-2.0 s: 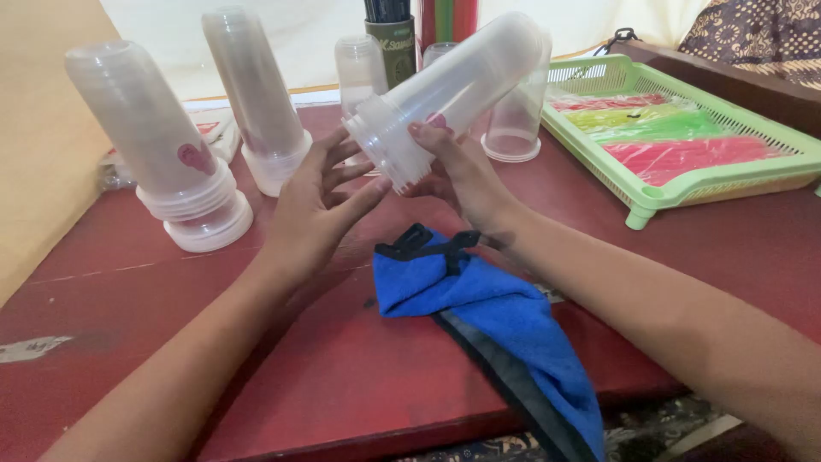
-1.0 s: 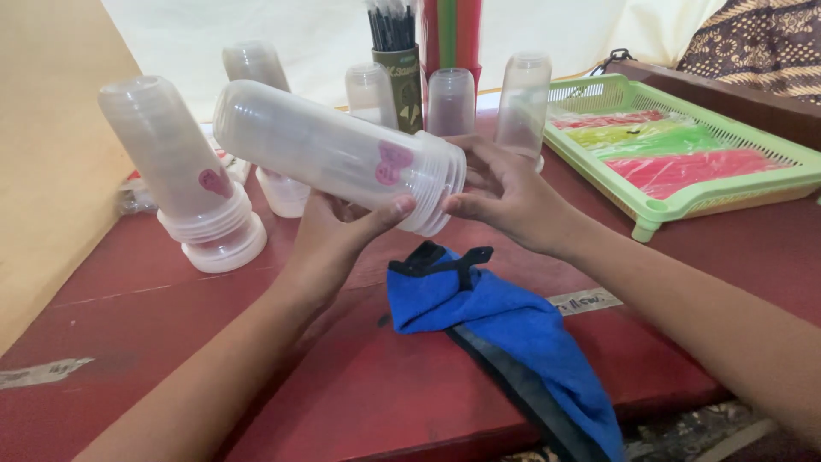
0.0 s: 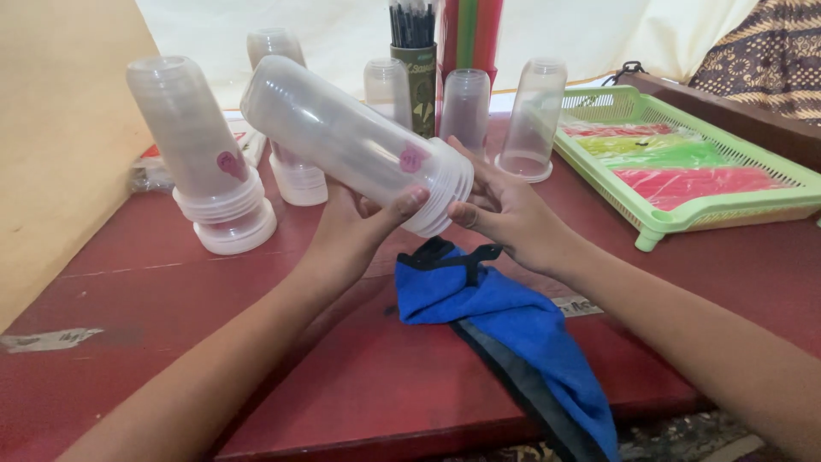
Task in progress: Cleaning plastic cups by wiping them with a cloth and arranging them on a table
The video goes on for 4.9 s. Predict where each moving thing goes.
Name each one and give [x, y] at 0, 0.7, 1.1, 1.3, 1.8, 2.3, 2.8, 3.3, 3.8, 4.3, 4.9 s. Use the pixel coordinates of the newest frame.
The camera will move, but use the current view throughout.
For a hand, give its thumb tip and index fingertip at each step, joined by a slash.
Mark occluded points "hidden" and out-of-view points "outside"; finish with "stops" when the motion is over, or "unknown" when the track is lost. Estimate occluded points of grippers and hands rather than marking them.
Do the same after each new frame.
stack of clear plastic cups with pink stickers: [357, 144] [346, 167] [314, 173] [334, 163] [457, 198] [469, 219] [466, 229] [462, 222] [462, 221] [461, 212] [473, 217]
left hand: [441, 184]/[373, 144] [380, 216]/[332, 213] [350, 221]/[294, 227] [361, 211]/[266, 139] [401, 248]/[392, 166] [415, 254]/[417, 171] [417, 274]/[411, 177] [422, 247]/[409, 174] [419, 206]/[407, 176] [420, 199]/[402, 166] [430, 209]/[420, 170]
right hand: [438, 209]/[440, 139] [468, 144]/[461, 138] [328, 39]/[327, 19] [281, 14]/[277, 49] [507, 217]/[502, 166] [502, 256]/[503, 201] [504, 287]/[488, 205] [493, 270]/[486, 197] [492, 267]/[486, 198] [497, 247]/[485, 177] [513, 267]/[494, 181]

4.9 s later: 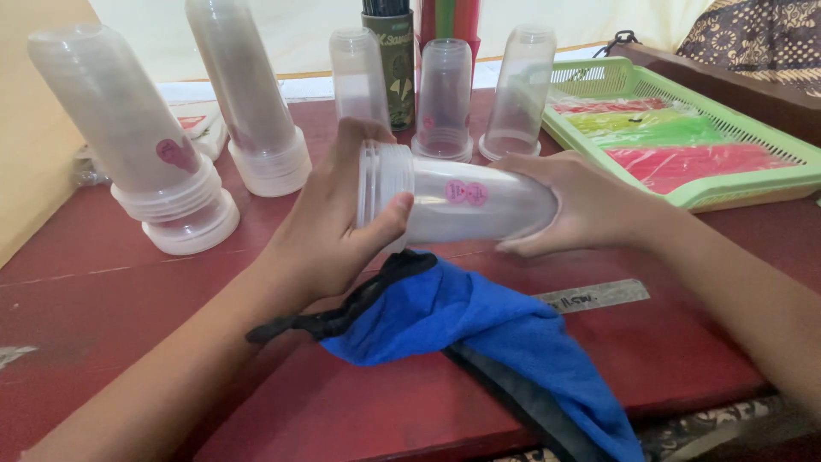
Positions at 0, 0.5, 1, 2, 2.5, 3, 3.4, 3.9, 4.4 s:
stack of clear plastic cups with pink stickers: [455, 201] [440, 198] [431, 195] [362, 119] [369, 109] [401, 94] [325, 67] [378, 139] [329, 148]
single clear plastic cup: hidden hidden hidden [590, 56] [642, 41] [548, 107] [538, 118] [536, 121] [531, 125]
left hand: [404, 197]/[390, 151] [397, 186]/[370, 157] [381, 190]/[360, 155] [261, 113]/[280, 94] [280, 122]/[302, 122] [305, 133]/[340, 131] [331, 161]/[304, 138] [348, 168]/[330, 164] [364, 211]/[300, 194]
right hand: [502, 255]/[479, 160] [494, 222]/[484, 151] [485, 235]/[471, 163] [588, 159]/[613, 87] [635, 93]/[570, 104] [536, 162]/[535, 127] [523, 181]/[523, 134] [524, 189]/[526, 129] [518, 194]/[524, 131]

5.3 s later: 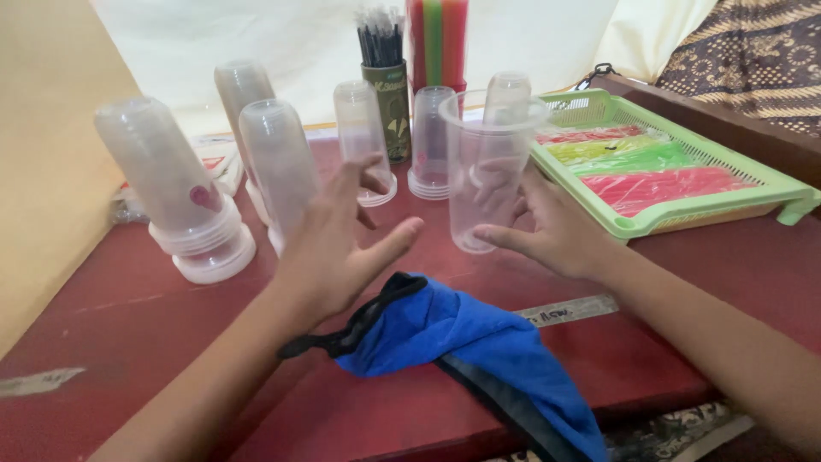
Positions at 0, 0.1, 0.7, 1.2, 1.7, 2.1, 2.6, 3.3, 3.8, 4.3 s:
single clear plastic cup: [485, 171] [456, 184] [385, 190] [383, 185] [385, 185] [389, 189] [407, 189] [450, 123] [512, 142] [519, 152]
blue cloth with black trim: [464, 344] [464, 344] [464, 344] [516, 238] [568, 125] [522, 200] [515, 218] [595, 164] [618, 152] [615, 156]
left hand: [413, 225]/[380, 159] [461, 235]/[431, 171] [385, 198]/[391, 196] [381, 189]/[390, 187] [384, 193]/[391, 192] [397, 197]/[392, 191] [410, 195]/[406, 183] [466, 154]/[450, 69] [537, 120]/[527, 56] [530, 130]/[526, 85]
right hand: [468, 230]/[485, 184] [459, 241]/[465, 177] [571, 359]/[509, 393] [547, 222]/[513, 207] [573, 98]/[609, 98] [453, 195]/[471, 195] [464, 201]/[467, 178] [652, 67]/[649, 66] [692, 52]/[683, 55] [683, 53]/[677, 61]

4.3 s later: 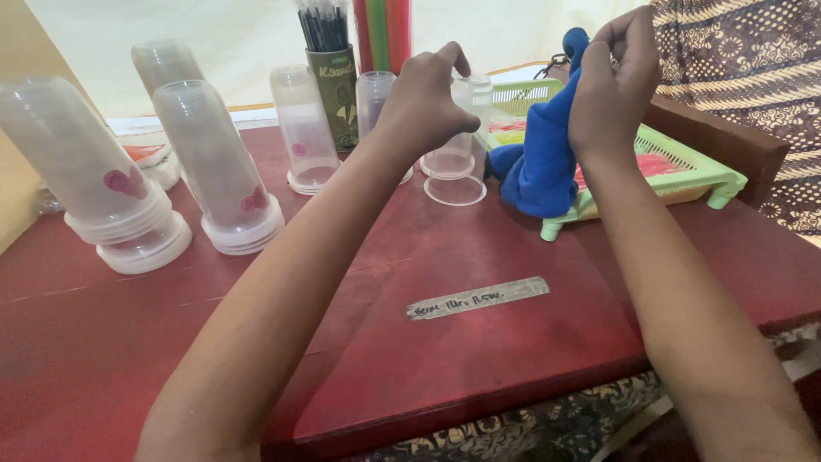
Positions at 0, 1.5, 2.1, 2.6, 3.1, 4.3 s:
single clear plastic cup: [459, 148] [380, 208] [360, 167] [377, 175] [374, 185] [373, 187]
blue cloth with black trim: [544, 151] [444, 208] [430, 241] [456, 201] [438, 206] [435, 211]
left hand: [469, 125]/[463, 79] [394, 245]/[340, 215] [375, 236]/[321, 162] [390, 256]/[348, 157] [388, 259]/[347, 165] [387, 258]/[349, 169]
right hand: [605, 50]/[599, 57] [403, 163]/[407, 133] [364, 235]/[334, 218] [438, 129]/[430, 107] [404, 166]/[398, 139] [399, 170]/[391, 146]

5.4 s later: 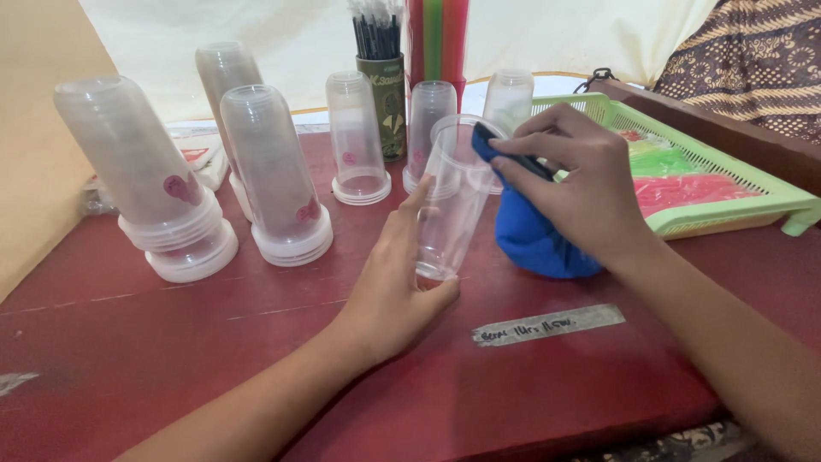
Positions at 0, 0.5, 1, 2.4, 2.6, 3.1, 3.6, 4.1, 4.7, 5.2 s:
single clear plastic cup: [454, 199] [436, 195] [434, 193] [437, 186] [433, 185] [448, 172] [471, 196] [435, 178] [460, 182] [470, 185]
blue cloth with black trim: [532, 225] [510, 254] [519, 263] [492, 264] [503, 262] [504, 252] [536, 211] [502, 261] [507, 270] [543, 203]
left hand: [448, 282]/[430, 177] [456, 272]/[411, 167] [453, 268]/[410, 170] [447, 259]/[400, 163] [444, 268]/[398, 168] [451, 258]/[426, 153] [478, 297]/[465, 174] [458, 253]/[402, 153] [461, 273]/[441, 162] [475, 280]/[450, 163]
right hand: [495, 159]/[492, 145] [460, 222]/[448, 203] [443, 275]/[431, 268] [451, 258]/[432, 243] [446, 260]/[424, 255] [467, 204]/[461, 190] [527, 136]/[518, 119] [460, 242]/[461, 226] [455, 253]/[448, 240] [523, 134]/[517, 116]

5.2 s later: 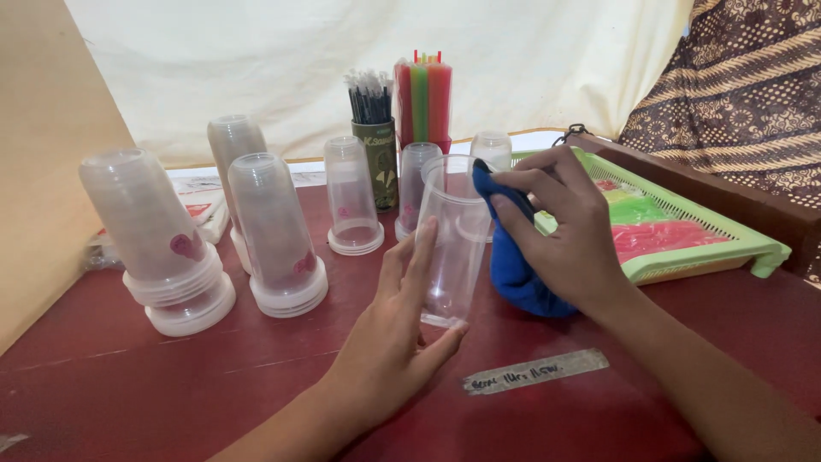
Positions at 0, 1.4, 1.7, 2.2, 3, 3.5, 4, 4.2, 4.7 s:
single clear plastic cup: [453, 241] [444, 232] [429, 227] [439, 245] [435, 248] [438, 240] [435, 236] [440, 242] [429, 244]
blue cloth with black trim: [520, 257] [511, 252] [495, 277] [495, 288] [487, 303] [506, 282] [511, 282] [505, 297] [493, 328]
left hand: [461, 330]/[434, 223] [459, 325]/[433, 212] [451, 299]/[393, 200] [451, 314]/[416, 224] [446, 318]/[411, 228] [445, 320]/[418, 222] [441, 318]/[398, 215] [441, 321]/[410, 219] [444, 316]/[400, 223]
right hand: [498, 196]/[491, 181] [500, 202]/[488, 161] [470, 252]/[475, 226] [461, 246]/[473, 234] [455, 270]/[442, 249] [479, 221]/[479, 211] [471, 224]/[468, 209] [459, 249]/[453, 237] [439, 312]/[427, 298]

